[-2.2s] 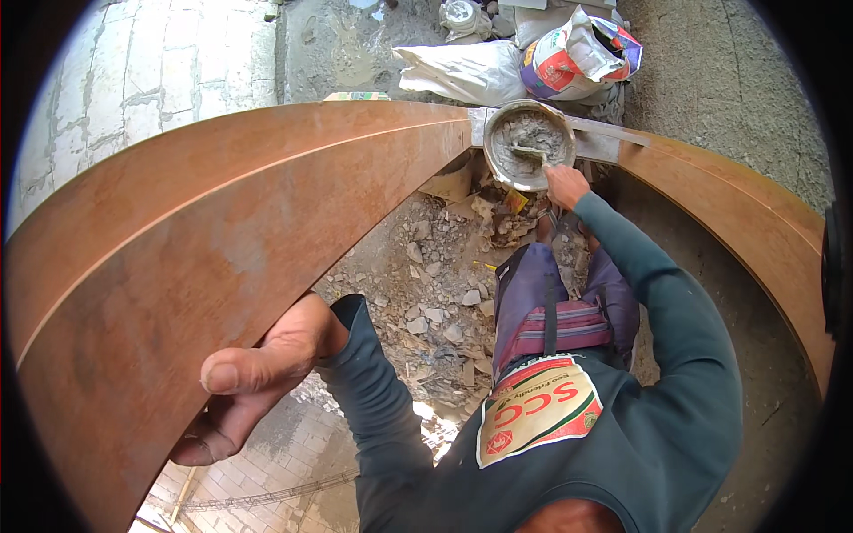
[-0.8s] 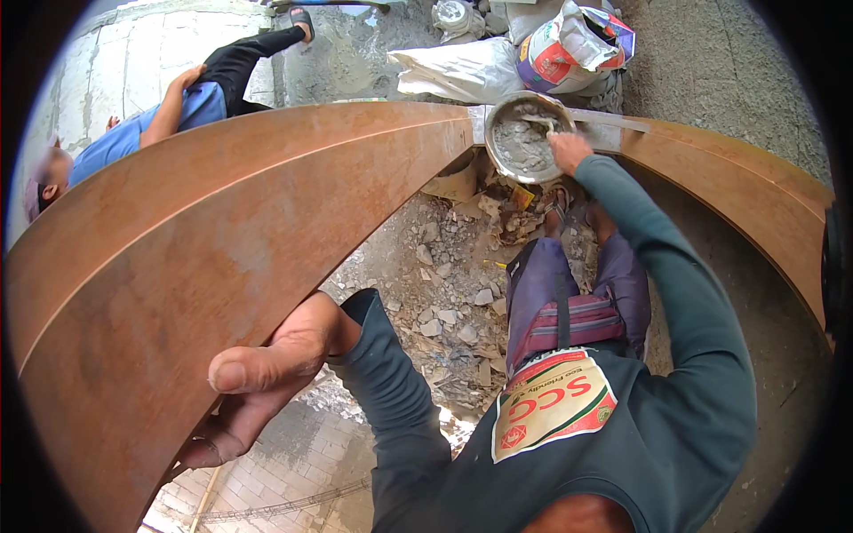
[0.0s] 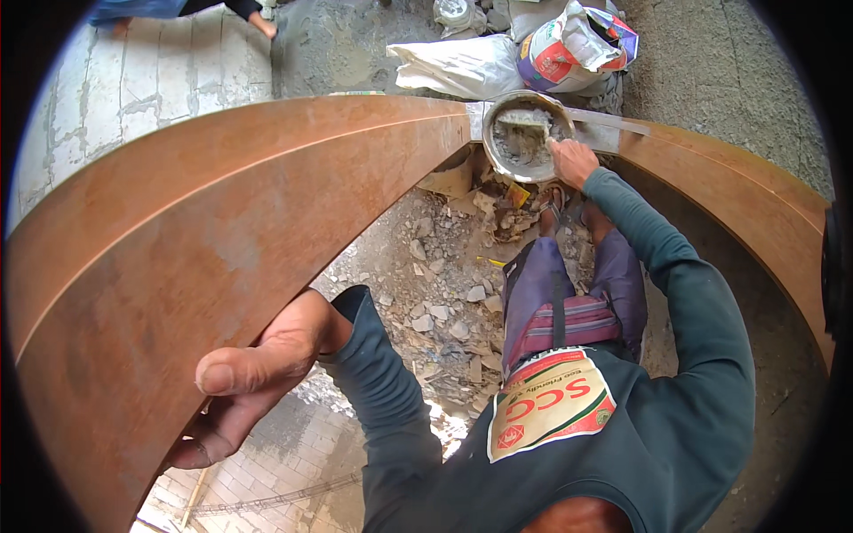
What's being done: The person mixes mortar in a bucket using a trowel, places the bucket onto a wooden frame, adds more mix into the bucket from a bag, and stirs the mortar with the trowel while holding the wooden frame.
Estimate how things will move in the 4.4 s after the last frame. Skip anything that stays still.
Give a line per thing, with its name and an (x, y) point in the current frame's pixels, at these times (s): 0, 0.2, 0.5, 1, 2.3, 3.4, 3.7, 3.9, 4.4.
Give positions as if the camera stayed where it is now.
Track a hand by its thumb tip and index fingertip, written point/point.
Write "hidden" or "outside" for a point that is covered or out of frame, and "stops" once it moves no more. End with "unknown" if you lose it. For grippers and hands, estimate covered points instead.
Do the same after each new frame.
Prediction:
metal trowel with pale wooden handle: (536, 124) (552, 133) (538, 147) (541, 115) (543, 163) (535, 152) (536, 147) (536, 154) (539, 156)
left hand: (204, 389)/(151, 440) (196, 376)/(140, 430) (198, 390)/(146, 448) (204, 391)/(150, 453) (199, 389)/(150, 453) (198, 379)/(145, 437) stops
right hand: (557, 152)/(557, 149) (551, 152)/(555, 149) (553, 175)/(557, 168) (549, 142)/(551, 143) (539, 154)/(535, 160) (541, 150)/(543, 163) (543, 158)/(544, 164) stops

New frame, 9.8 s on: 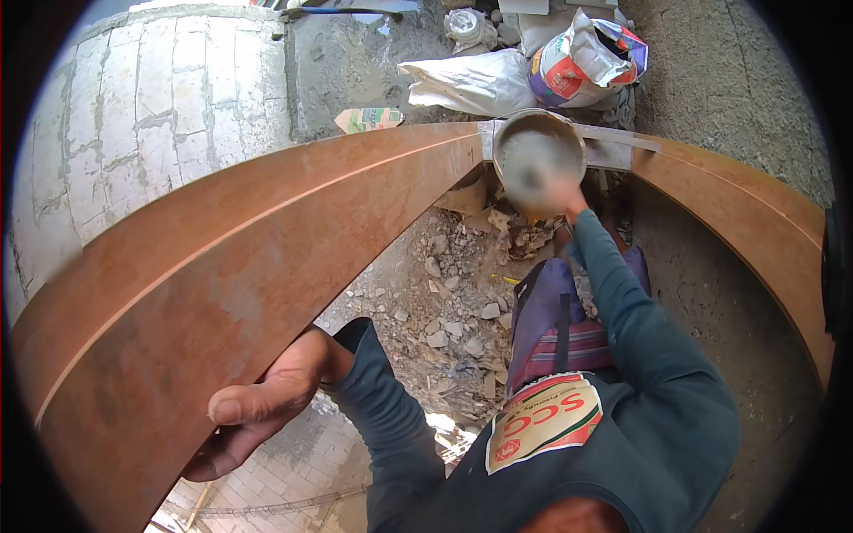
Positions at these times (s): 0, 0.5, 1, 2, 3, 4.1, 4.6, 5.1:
metal trowel with pale wooden handle: (549, 177) (542, 177) (542, 175) (552, 173) (537, 166) (546, 177) (549, 180) (566, 172)
right hand: (542, 182)/(543, 191) (540, 180)/(543, 189) (546, 181)/(550, 185) (546, 178)/(550, 191) (544, 175)/(547, 183) (538, 181)/(545, 196) (543, 186)/(549, 192) (578, 229)/(589, 216)

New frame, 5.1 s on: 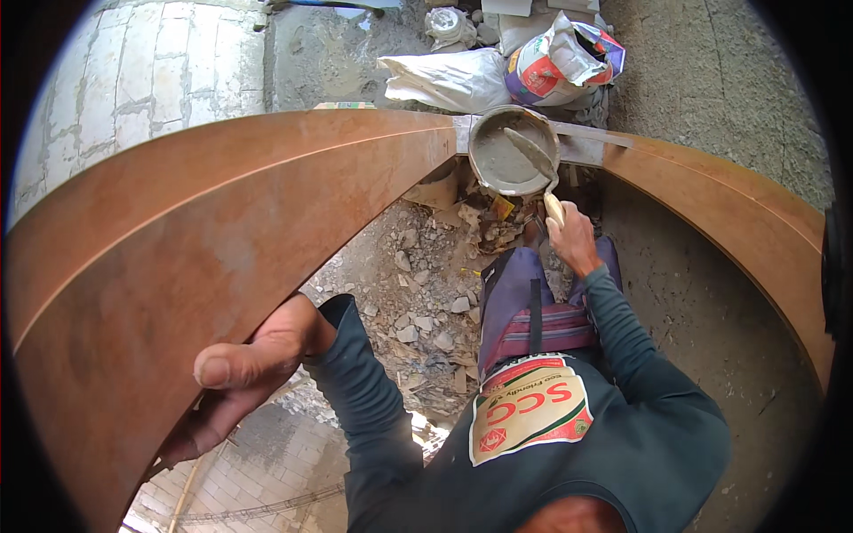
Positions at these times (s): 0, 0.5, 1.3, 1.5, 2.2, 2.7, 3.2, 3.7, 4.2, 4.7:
metal trowel with pale wooden handle: (540, 164) (533, 165) (521, 157) (503, 122) (523, 127) (540, 173) (528, 168) (529, 163) (529, 161) (533, 169)
left hand: (201, 381)/(143, 439) (201, 378)/(141, 438) (201, 373)/(137, 432) (200, 372)/(136, 437) (201, 357)/(130, 431) (210, 367)/(136, 439) (204, 370)/(136, 441) (189, 372)/(133, 429) (185, 367)/(131, 424) (184, 364)/(130, 416)
right hand: (551, 219)/(562, 206) (537, 210)/(546, 209) (534, 170)/(538, 168) (508, 143)/(512, 141) (520, 149)/(521, 146) (529, 160)/(528, 165) (537, 211)/(538, 214) (534, 203)/(542, 203) (537, 211)/(546, 210) (538, 210)/(545, 209)

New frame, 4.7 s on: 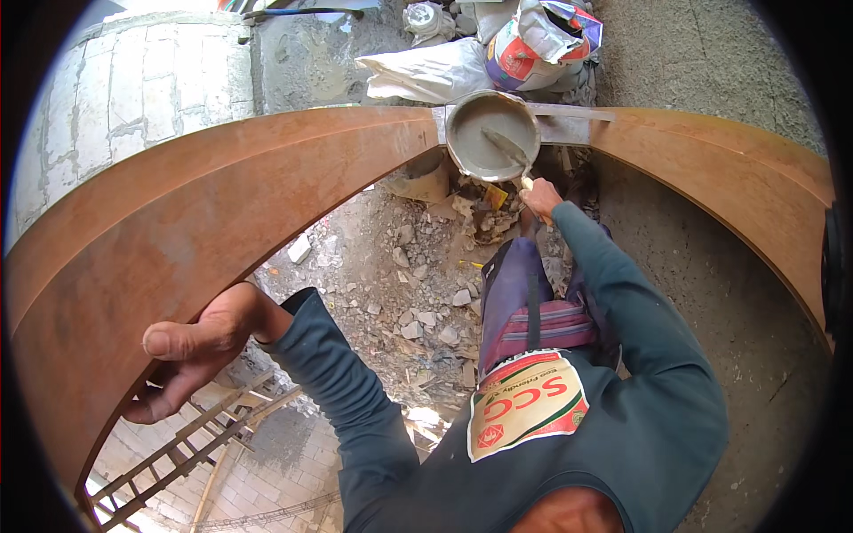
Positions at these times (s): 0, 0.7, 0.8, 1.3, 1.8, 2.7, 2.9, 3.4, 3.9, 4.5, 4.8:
metal trowel with pale wooden handle: (512, 153) (506, 151) (502, 145) (499, 140) (575, 29) (567, 48) (566, 53) (563, 55) (564, 63) (567, 42) (584, 35)
left hand: (148, 344)/(118, 401) (143, 330)/(122, 392) (145, 330)/(121, 394) (154, 331)/(133, 394) (156, 342)/(144, 399) (183, 241)/(141, 305) (193, 210)/(145, 267) (196, 185)/(145, 236) (191, 205)/(144, 261) (166, 302)/(143, 368) (168, 353)/(161, 418)
right hand: (521, 194)/(530, 193) (515, 193)/(522, 200) (513, 194)/(518, 204) (517, 183)/(521, 189) (575, 57)/(578, 64) (575, 49)/(579, 53) (567, 52)/(570, 55) (560, 64)/(560, 61) (561, 62)/(566, 70) (593, 47)/(600, 60) (622, 43)/(629, 57)

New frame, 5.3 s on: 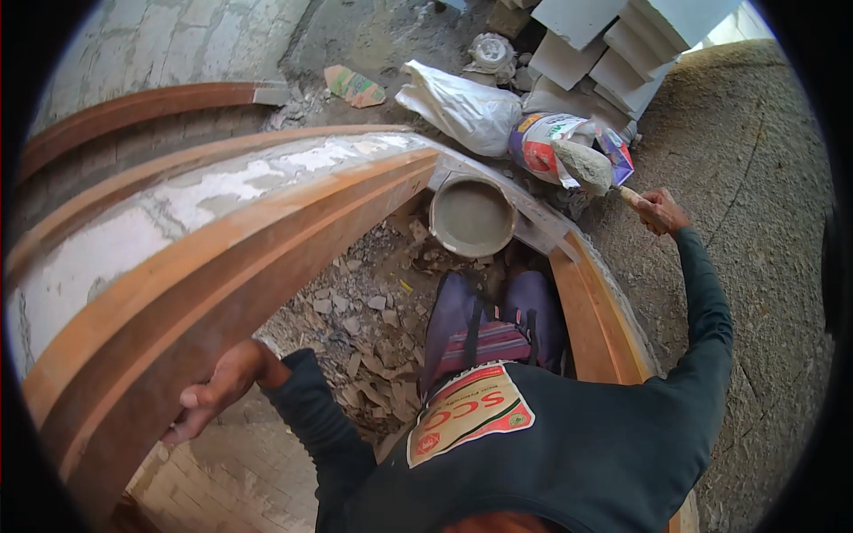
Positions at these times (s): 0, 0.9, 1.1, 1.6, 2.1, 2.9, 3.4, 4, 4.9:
metal trowel with pale wooden handle: (594, 172) (486, 203) (490, 214) (492, 222) (494, 222) (487, 221) (489, 221) (490, 212) (484, 218)
left hand: (179, 395)/(154, 430) (170, 455)/(124, 444) (164, 462)/(116, 440) (149, 470)/(99, 426) unknown
right hand: (633, 198)/(643, 216) (499, 230)/(514, 234) (496, 238)/(513, 240) (502, 251)/(512, 245) (507, 249)/(513, 243) (488, 246)/(491, 241) (484, 238)/(490, 230) (489, 241)/(492, 231) (484, 225)/(491, 224)

